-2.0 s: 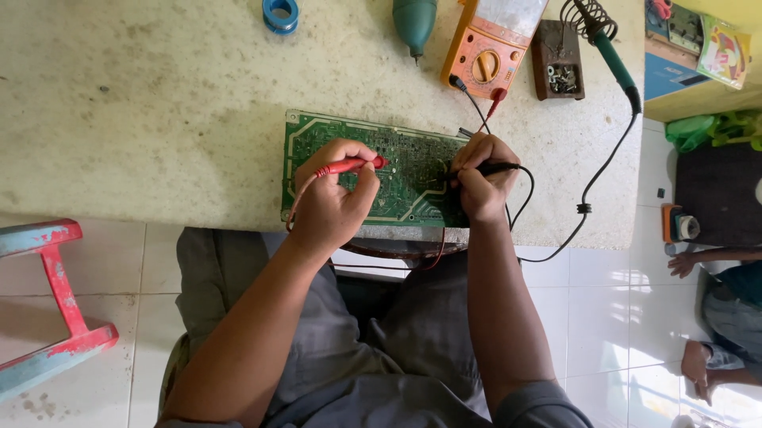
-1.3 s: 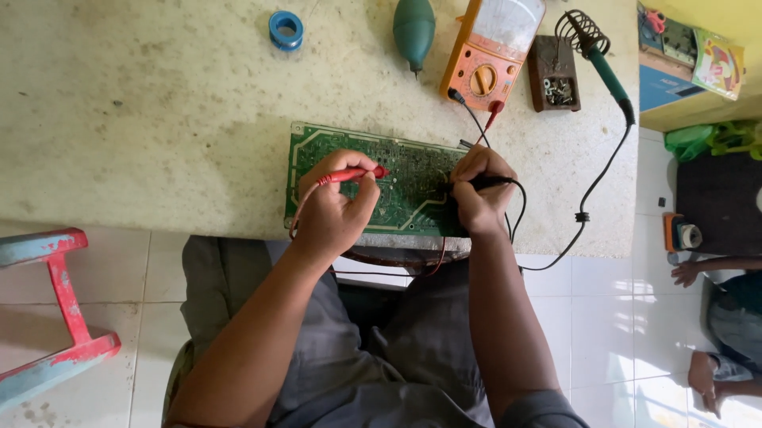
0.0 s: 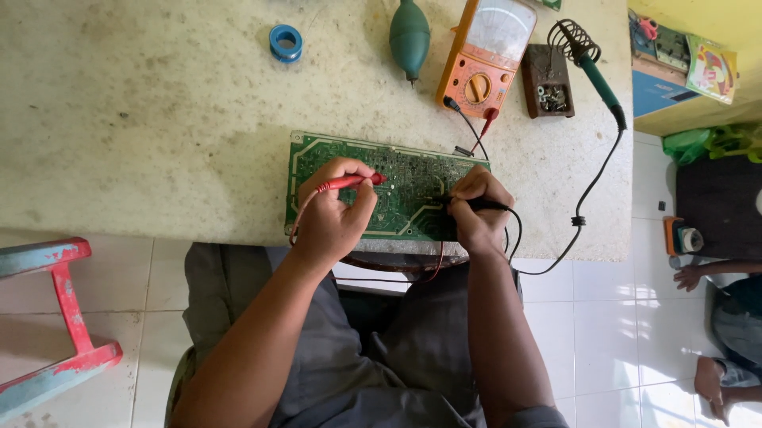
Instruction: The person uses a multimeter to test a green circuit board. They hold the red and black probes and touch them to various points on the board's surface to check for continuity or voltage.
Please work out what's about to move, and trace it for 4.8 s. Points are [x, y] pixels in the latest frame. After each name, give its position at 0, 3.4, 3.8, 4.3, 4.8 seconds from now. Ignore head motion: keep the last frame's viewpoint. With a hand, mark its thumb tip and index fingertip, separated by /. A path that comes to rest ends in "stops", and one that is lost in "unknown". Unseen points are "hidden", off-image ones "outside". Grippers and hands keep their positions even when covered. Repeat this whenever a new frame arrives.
black multimeter probe: [469, 203] [562, 267] [519, 212] [516, 224] [514, 224]
right hand: [456, 200]/[465, 204] [604, 282]/[602, 261] [535, 225]/[532, 218] [505, 224]/[518, 227] [503, 222]/[516, 227]

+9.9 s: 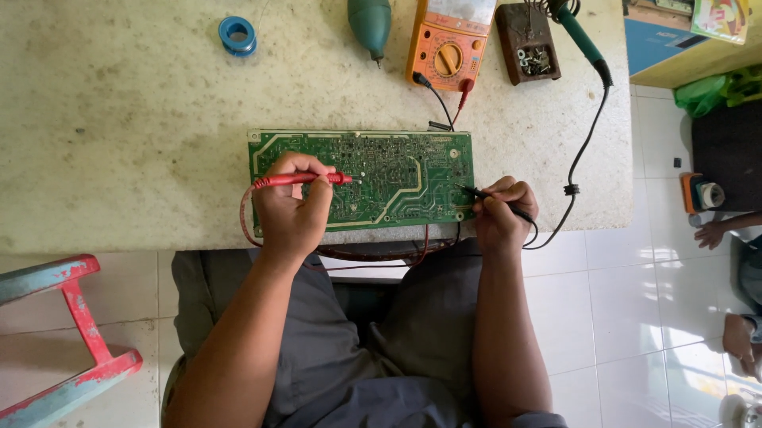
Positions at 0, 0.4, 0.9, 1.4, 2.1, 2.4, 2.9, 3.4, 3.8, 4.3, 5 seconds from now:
red multimeter probe: [302, 178] [302, 180] [301, 178] [300, 177] [302, 178] [302, 178] [303, 178] [305, 179] [319, 179] [326, 184] [325, 184]
black multimeter probe: [500, 201] [500, 202] [500, 201] [512, 192] [443, 197] stops
left hand: [323, 180]/[327, 176] [322, 182]/[326, 178] [324, 181]/[328, 178] [323, 180]/[327, 177] [323, 181]/[327, 178] [323, 180]/[327, 177] [323, 180]/[327, 177] [325, 180]/[329, 177] [338, 179]/[342, 176] [343, 183]/[348, 180] [344, 184]/[348, 180]
right hand: [484, 200]/[501, 206] [485, 200]/[501, 207] [485, 201]/[501, 206] [499, 196]/[516, 197] [427, 195]/[437, 199] stops

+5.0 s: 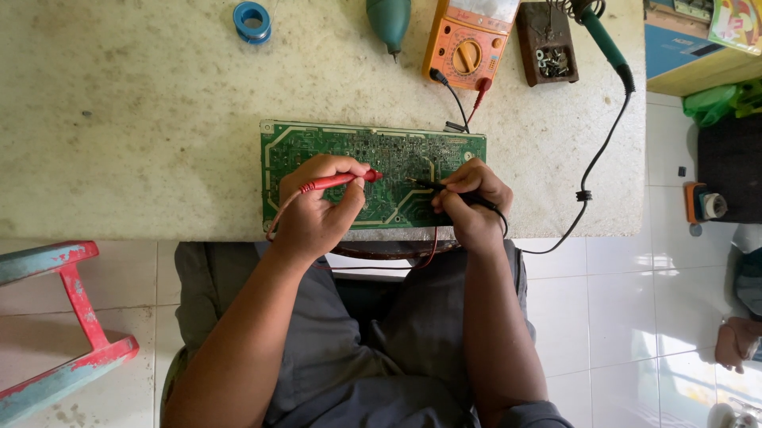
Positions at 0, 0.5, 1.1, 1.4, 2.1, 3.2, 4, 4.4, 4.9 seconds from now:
red multimeter probe: [339, 180] [339, 179] [341, 177] [342, 176] [342, 176] [339, 176] [323, 167] stops
black multimeter probe: [456, 193] [456, 192] [456, 191] [456, 190] [456, 190] [435, 190] stops
left hand: [358, 179]/[363, 176] [357, 178]/[362, 176] [356, 176]/[363, 174] [357, 177]/[363, 173] [356, 175]/[364, 173] [356, 175]/[361, 172] [339, 166]/[344, 163] stops
right hand: [441, 191]/[450, 195] [441, 191]/[450, 194] [442, 189]/[450, 194] [442, 188]/[449, 193] [442, 188]/[450, 191] [425, 188]/[432, 193] stops

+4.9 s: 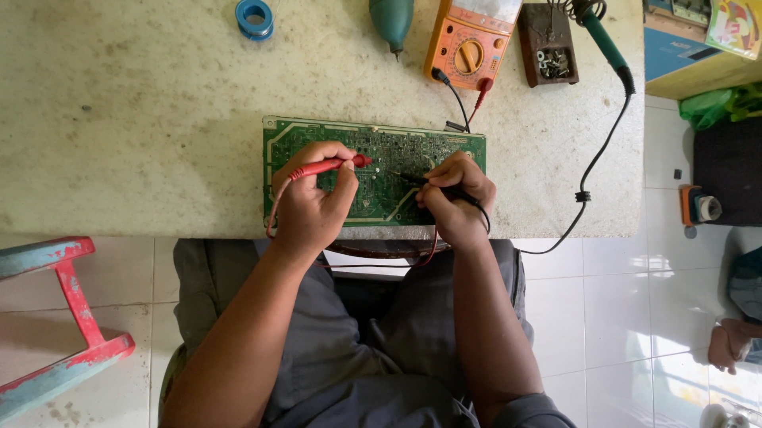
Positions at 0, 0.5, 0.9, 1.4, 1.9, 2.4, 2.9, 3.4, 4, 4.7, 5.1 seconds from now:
black multimeter probe: [438, 187] [438, 186] [440, 186] [440, 186] [439, 186] [439, 186] [440, 186] [440, 186] [441, 187] [458, 192] [456, 189]
right hand: [427, 185]/[435, 188] [429, 184]/[437, 187] [428, 185]/[436, 188] [430, 184]/[437, 187] [430, 184]/[437, 188] [431, 184]/[438, 187] [432, 185]/[438, 188] [431, 185]/[437, 188] [432, 185]/[440, 189] [447, 189]/[456, 195] [444, 189]/[453, 191]

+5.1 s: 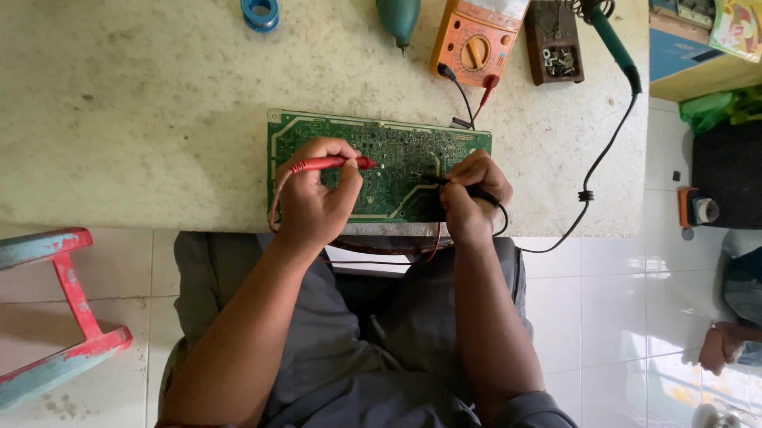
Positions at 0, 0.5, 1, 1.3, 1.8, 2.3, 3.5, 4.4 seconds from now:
black multimeter probe: [461, 187] [461, 184] [461, 184] [461, 184] [461, 183] [484, 167] [469, 184] [468, 185]
right hand: [448, 186]/[458, 189] [450, 183]/[459, 186] [449, 184]/[460, 186] [449, 183]/[460, 186] [449, 183]/[459, 187] [468, 173]/[476, 170] [452, 185]/[460, 188] [452, 186]/[461, 189]

